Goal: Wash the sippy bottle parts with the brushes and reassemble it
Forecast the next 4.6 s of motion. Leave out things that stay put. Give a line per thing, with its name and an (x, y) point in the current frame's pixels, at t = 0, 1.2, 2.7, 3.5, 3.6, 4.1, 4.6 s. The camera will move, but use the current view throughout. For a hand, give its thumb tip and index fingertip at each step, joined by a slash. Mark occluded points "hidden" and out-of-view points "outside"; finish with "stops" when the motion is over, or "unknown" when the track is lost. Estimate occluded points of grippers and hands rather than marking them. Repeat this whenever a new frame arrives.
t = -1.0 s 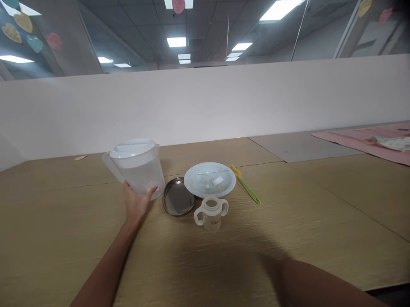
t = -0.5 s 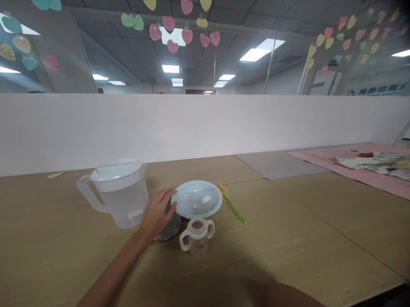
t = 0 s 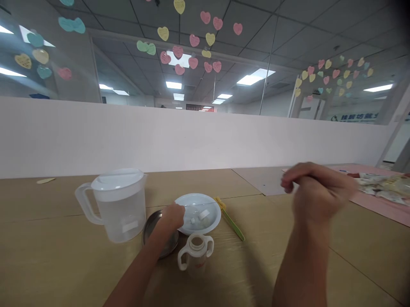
yellow sponge brush with green handle: (228, 217) (229, 215) (194, 186) (200, 190) (204, 192) (190, 188) (198, 204)
weighted bottle straw: hidden (182, 181) (171, 177) (171, 181) (170, 180) (166, 186) (168, 187)
left hand: (178, 221)/(181, 222) (183, 187)/(181, 172) (167, 177)/(169, 174) (169, 180)/(169, 177) (167, 179)/(168, 177) (164, 176)/(168, 176) (164, 175)/(167, 177)
right hand: (297, 183)/(285, 184) (227, 212)/(231, 215) (210, 190)/(206, 190) (215, 194)/(212, 193) (217, 191)/(214, 191) (208, 191)/(204, 191) (217, 197)/(212, 199)

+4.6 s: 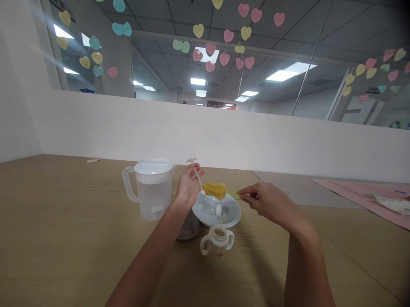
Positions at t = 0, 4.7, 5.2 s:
yellow sponge brush with green handle: (231, 194) (249, 195) (248, 194)
right hand: (245, 193)/(238, 194) (259, 197)/(257, 192) (258, 196)/(254, 192)

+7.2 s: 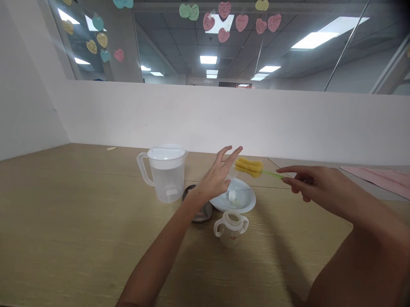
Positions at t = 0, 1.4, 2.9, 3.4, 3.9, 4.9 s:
yellow sponge brush with green handle: (270, 173) (262, 172) (270, 167) (270, 167) (273, 163) (265, 170)
clear dome bottle cap: (229, 174) (232, 170) (192, 194) (197, 200) (202, 206) (202, 206)
left hand: (228, 180)/(241, 150) (235, 180)/(248, 150) (197, 198)/(202, 189) (207, 203)/(206, 197) (240, 206)/(245, 204) (240, 172)/(230, 159)
right hand: (283, 178)/(278, 173) (268, 177)/(267, 178) (276, 173)/(279, 174) (277, 172)/(280, 174) (278, 168)/(280, 168) (272, 175)/(272, 174)

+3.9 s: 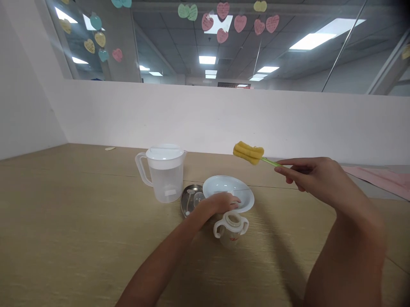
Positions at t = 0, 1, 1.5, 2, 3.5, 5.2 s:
yellow sponge brush with green handle: (270, 163) (263, 170) (264, 169) (263, 172) (267, 174) (269, 176)
left hand: (238, 206)/(243, 204) (238, 173)/(227, 160) (233, 164)/(231, 161) (227, 167)/(230, 156) (227, 165)/(228, 151) unknown
right hand: (275, 168)/(277, 169) (269, 175)/(269, 174) (271, 174)/(271, 174) (271, 177)/(270, 175) (275, 179)/(273, 178) (278, 180)/(276, 177)

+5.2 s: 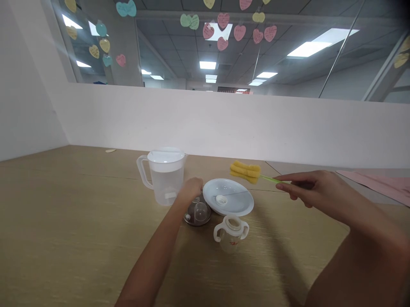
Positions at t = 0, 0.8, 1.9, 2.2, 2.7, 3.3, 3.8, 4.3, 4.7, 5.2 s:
yellow sponge brush with green handle: (268, 180) (267, 180) (269, 179) (264, 178) (264, 174) (262, 175) (263, 177) (265, 175) (267, 173) (267, 170)
white bottle collar ring: (222, 200) (222, 200) (224, 174) (228, 170) (224, 166) (223, 164) (224, 165) (224, 163) (223, 160) (222, 165)
right hand: (277, 184)/(275, 181) (275, 185)/(274, 182) (276, 183)/(276, 182) (272, 182)/(270, 181) (272, 180)/(271, 178) (268, 180)/(268, 181) (272, 182)/(270, 181) (274, 181)/(273, 181) (274, 179)/(274, 180) (274, 177)/(274, 180)

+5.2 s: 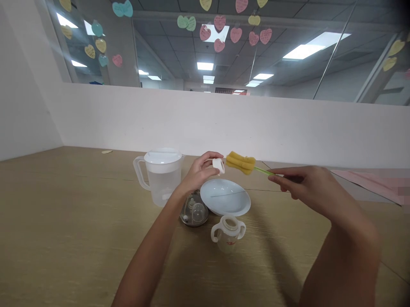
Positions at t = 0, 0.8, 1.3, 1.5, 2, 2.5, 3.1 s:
yellow sponge brush with green handle: (263, 171) (262, 170) (264, 169) (271, 160) (284, 150) (305, 139) (259, 165)
clear sippy bottle with white handles: (228, 233) (228, 233) (228, 233) (228, 233) (239, 245) (245, 184) (209, 168)
white bottle collar ring: (218, 165) (191, 198) (192, 204) (192, 204) (192, 204) hidden hidden
left hand: (220, 171)/(223, 159) (194, 202)/(197, 194) (206, 199)/(203, 196) (235, 218)/(231, 202) (239, 254)/(242, 238) (245, 191)/(240, 169) (224, 174)/(217, 156)
right hand: (269, 177)/(269, 180) (269, 177)/(271, 181) (270, 175)/(271, 177) (278, 171)/(274, 167) (291, 162)/(287, 150) (317, 151)/(328, 150) (276, 167)/(282, 168)

